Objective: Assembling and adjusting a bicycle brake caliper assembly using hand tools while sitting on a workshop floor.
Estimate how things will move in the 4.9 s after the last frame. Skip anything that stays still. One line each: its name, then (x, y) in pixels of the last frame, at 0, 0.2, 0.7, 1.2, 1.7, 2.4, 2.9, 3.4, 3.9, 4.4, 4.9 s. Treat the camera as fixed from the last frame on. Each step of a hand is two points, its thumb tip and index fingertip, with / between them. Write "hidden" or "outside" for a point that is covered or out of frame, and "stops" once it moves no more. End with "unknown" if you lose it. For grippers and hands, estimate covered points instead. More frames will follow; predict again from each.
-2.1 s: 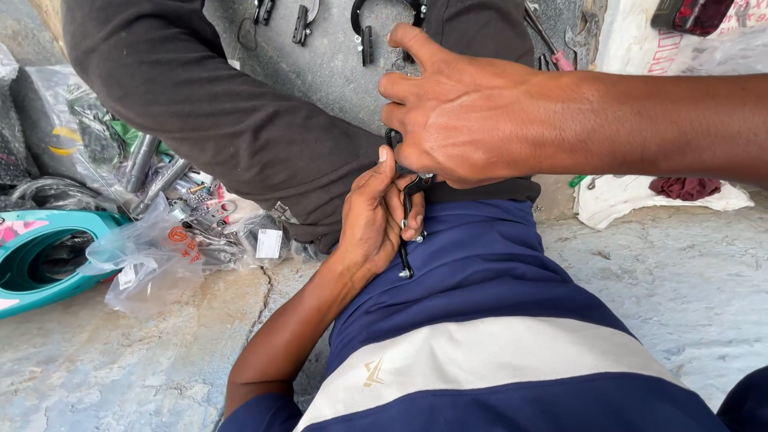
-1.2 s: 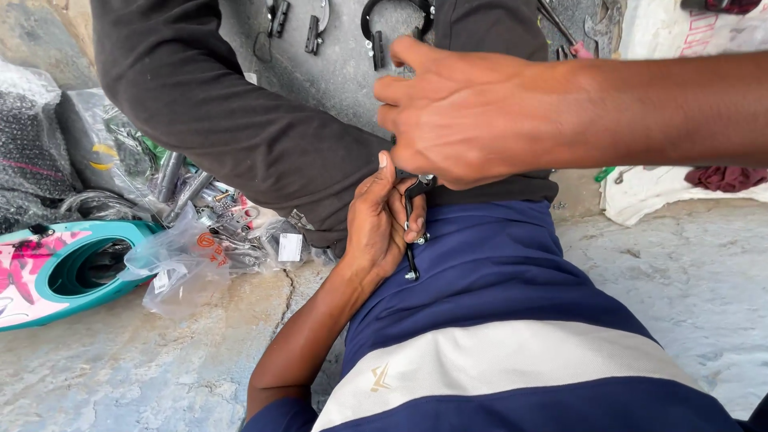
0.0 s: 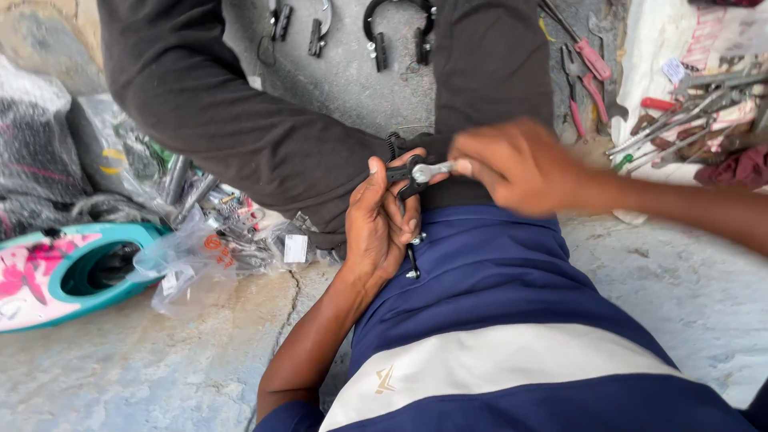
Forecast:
small silver wrench: (434, 169) (455, 166) (436, 169) (445, 163) (449, 173) (454, 168) (409, 138) (416, 172) (452, 183) (432, 162) (459, 152)
black brake caliper: (407, 192) (413, 188) (409, 192) (415, 195) (413, 189) (413, 194) (385, 197) (399, 196) (433, 206) (418, 177) (424, 172)
left hand: (370, 155)/(423, 151) (379, 150)/(436, 149) (378, 154)/(427, 152) (387, 151)/(434, 155) (386, 155)/(425, 148) (390, 157)/(425, 155) (308, 150)/(326, 147) (372, 152)/(407, 175) (421, 158)/(447, 181) (378, 135)/(437, 158) (405, 160)/(421, 125)
right hand: (465, 172)/(468, 167) (477, 167)/(474, 164) (455, 175)/(466, 170) (456, 160)/(464, 146) (447, 175)/(447, 175) (441, 175)/(471, 173) (412, 154)/(404, 153) (429, 176)/(424, 175) (473, 178)/(467, 176) (432, 176)/(430, 160) (428, 167)/(431, 146)

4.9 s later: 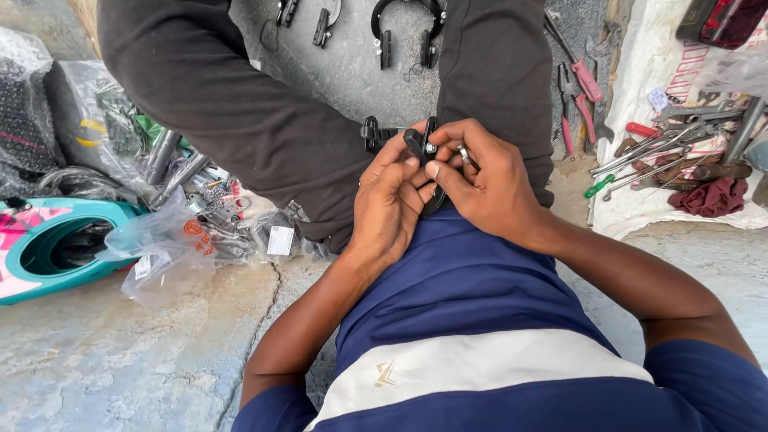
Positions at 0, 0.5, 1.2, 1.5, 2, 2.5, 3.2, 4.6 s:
small silver wrench: (464, 155) (460, 179) (457, 171) (453, 162) (442, 167) (442, 174) (436, 148) (452, 170)
black brake caliper: (426, 170) (422, 169) (420, 175) (419, 175) (418, 178) (418, 179) (419, 181) (428, 187)
left hand: (409, 156)/(428, 124) (375, 129)/(423, 118) (382, 136)/(440, 128) (375, 136)/(437, 127) (372, 139)/(440, 140) (375, 141)/(440, 144) (374, 143)/(440, 148) (397, 146)/(455, 156)
right hand: (432, 166)/(438, 146) (452, 167)/(448, 153) (447, 155)/(436, 146) (436, 158)/(433, 147) (426, 166)/(428, 153) (426, 170)/(428, 156) (480, 142)/(444, 136) (476, 167)/(480, 163)

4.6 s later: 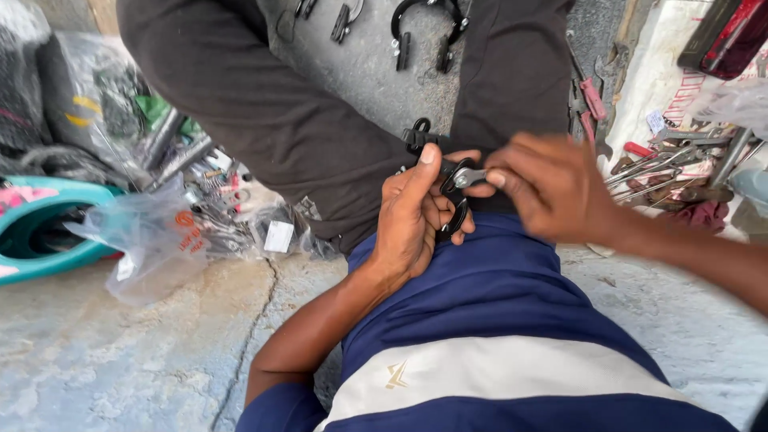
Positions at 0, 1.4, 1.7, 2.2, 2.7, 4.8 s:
small silver wrench: (473, 176) (485, 169) (481, 170) (464, 173) (482, 168) outside
black brake caliper: (450, 192) (437, 197) (435, 199) (433, 188) (436, 196) outside
left hand: (424, 148)/(478, 162) (434, 144)/(482, 175) (445, 144)/(486, 175) (423, 138)/(467, 154) (440, 148)/(480, 174) unknown
right hand: (499, 174)/(502, 172) (497, 178)/(499, 154) (502, 173)/(511, 148) (476, 177)/(481, 181) (495, 176)/(515, 160) (559, 11)/(552, 1)

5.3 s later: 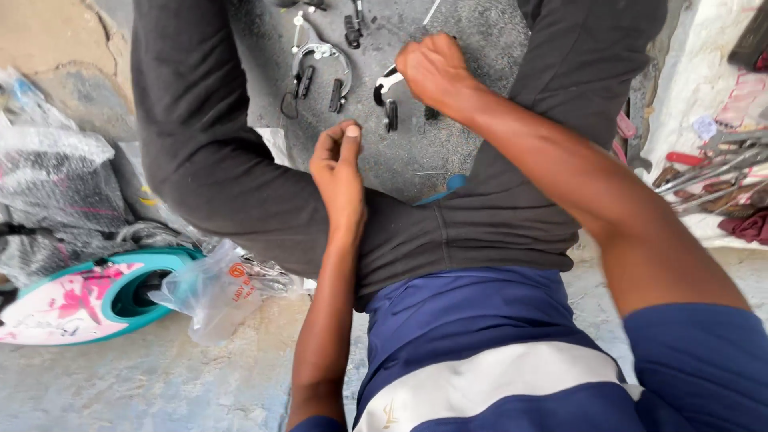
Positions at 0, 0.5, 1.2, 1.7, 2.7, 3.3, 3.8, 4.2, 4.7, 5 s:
small silver wrench: (390, 80) (459, 127) (510, 223) (512, 247) (616, 219) (548, 237) (533, 238) (595, 230) (519, 254) (524, 255)
black brake caliper: (402, 94) (397, 177) (436, 274) (465, 292) (470, 294) (477, 314) (480, 310) (479, 300) stops
short thin metal wire: hidden (454, 127) (474, 185) (489, 228) (489, 228) (500, 240) (502, 234) (481, 219) (478, 212) (483, 216)
left hand: (354, 129)/(353, 123) (384, 251)/(412, 162) (443, 356)/(434, 246) (461, 372)/(452, 274) (457, 365)/(449, 271) (460, 374)/(453, 281) (460, 371)/(455, 276) (453, 352)/(435, 261) (443, 324)/(430, 262) (423, 314)/(436, 269)
right hand: (414, 66)/(414, 65) (461, 175)/(457, 156) (561, 222)/(527, 207) (553, 252)/(522, 231) (553, 248)/(523, 224) (520, 267)/(510, 253) (522, 295)/(488, 252) (583, 264)/(565, 236) (585, 275)/(552, 269) (567, 290)/(556, 261)

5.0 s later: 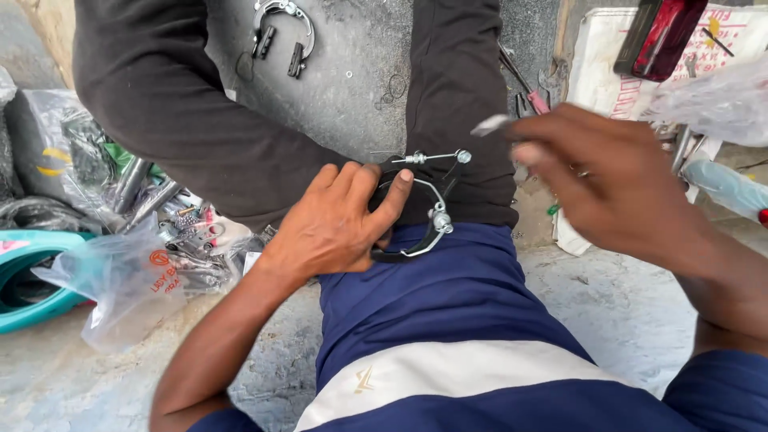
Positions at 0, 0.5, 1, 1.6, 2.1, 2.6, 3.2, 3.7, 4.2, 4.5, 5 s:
small silver wrench: (494, 125) (447, 150) (427, 123) (495, 91) (463, 120) (454, 128) hidden hidden (537, 132) (524, 160) (521, 157)
black brake caliper: (434, 218) (425, 226) (413, 224) (395, 213) (424, 207) (411, 199) (355, 166) (350, 155) (426, 220) (443, 219) (437, 211)
short thin metal wire: (439, 156) (404, 172) (429, 169) (465, 41) (416, 61) (370, 79) stops
left hand: (382, 235)/(404, 169) (371, 214)/(410, 186) (367, 216)/(396, 190) (366, 248)/(356, 164) (390, 231)/(378, 159) (398, 234)/(373, 153) (321, 265)/(384, 182) (312, 263)/(386, 185) (415, 277)/(402, 172) (420, 261)/(404, 169) (420, 255)/(400, 167)
right hand: (532, 152)/(521, 131) (449, 157)/(440, 143) (425, 154)/(410, 133) (472, 105)/(484, 103) (442, 153)/(428, 121) (440, 149)/(447, 124) (475, 153)/(475, 135) (486, 171)/(478, 143) (504, 145)/(484, 116) (468, 169)/(471, 133) (464, 163)/(474, 139)

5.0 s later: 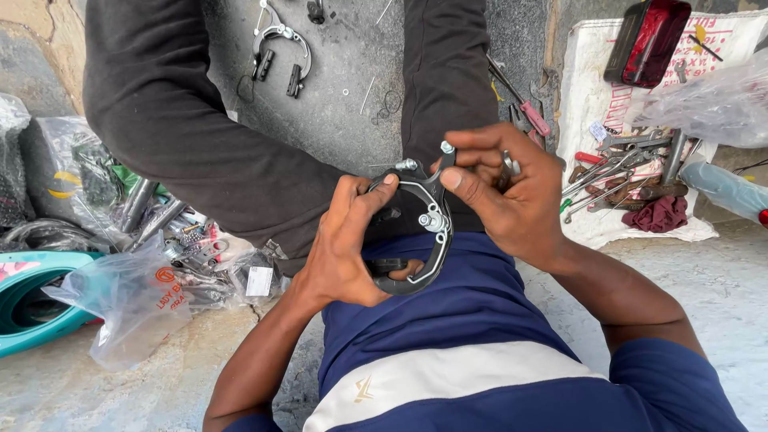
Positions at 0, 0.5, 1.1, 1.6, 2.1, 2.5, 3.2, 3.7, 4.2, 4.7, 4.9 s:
small silver wrench: (508, 168) (474, 161) (445, 159) (433, 177) (439, 174) (448, 192) (453, 173) (443, 171) (442, 180) (478, 207) (482, 215)
black brake caliper: (428, 222) (341, 147) (340, 143) (334, 143) (331, 152) (323, 164) (325, 153) (326, 154) (323, 166) (330, 225) (334, 212)
left hand: (414, 265)/(392, 180) (336, 238)/(382, 161) (325, 220)/(380, 161) (305, 217)/(373, 163) (306, 235)/(371, 167) (305, 257)/(375, 172) (300, 245)/(364, 163) (296, 242)/(367, 163) (291, 259)/(367, 172) (332, 315)/(366, 214) (330, 312)/(361, 217)
right hand: (452, 175)/(462, 152) (418, 167)/(429, 134) (410, 144)/(409, 130) (411, 148)/(416, 132) (410, 155)/(420, 142) (413, 175)/(412, 143) (411, 161)/(417, 136) (415, 147)/(415, 141) (406, 163)/(408, 156) (435, 221)/(412, 177) (440, 239)/(410, 164)

